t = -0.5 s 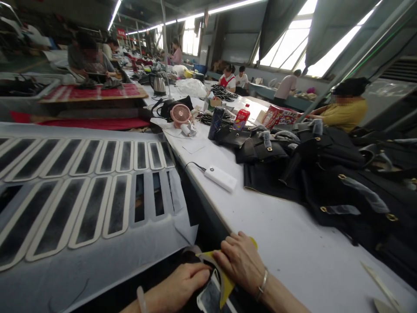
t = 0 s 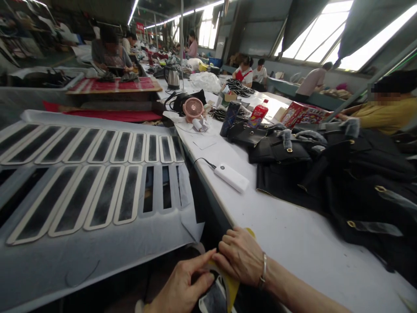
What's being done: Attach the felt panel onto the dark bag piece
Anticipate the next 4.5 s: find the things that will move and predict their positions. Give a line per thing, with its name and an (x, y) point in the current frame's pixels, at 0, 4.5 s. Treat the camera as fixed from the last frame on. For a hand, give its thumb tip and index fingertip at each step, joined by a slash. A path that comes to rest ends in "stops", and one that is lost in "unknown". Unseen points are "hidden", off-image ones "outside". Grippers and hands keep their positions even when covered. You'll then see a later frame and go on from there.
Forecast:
black bag piece with white-edged felt panel: (214, 297) outside
left hand: (214, 277)/(220, 253) (257, 271)/(251, 305)

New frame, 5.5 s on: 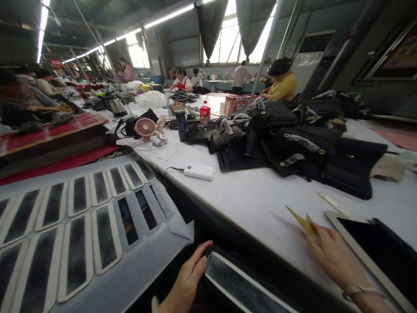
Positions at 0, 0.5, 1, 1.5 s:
black bag piece with white-edged felt panel: (246, 287) (252, 299) (247, 296) (249, 295)
left hand: (204, 256)/(210, 243) (206, 252)/(210, 240) (210, 248)/(216, 242) (212, 241)/(218, 245)
right hand: (301, 229)/(304, 224) outside/(318, 298) outside/(296, 298) outside/(295, 294)

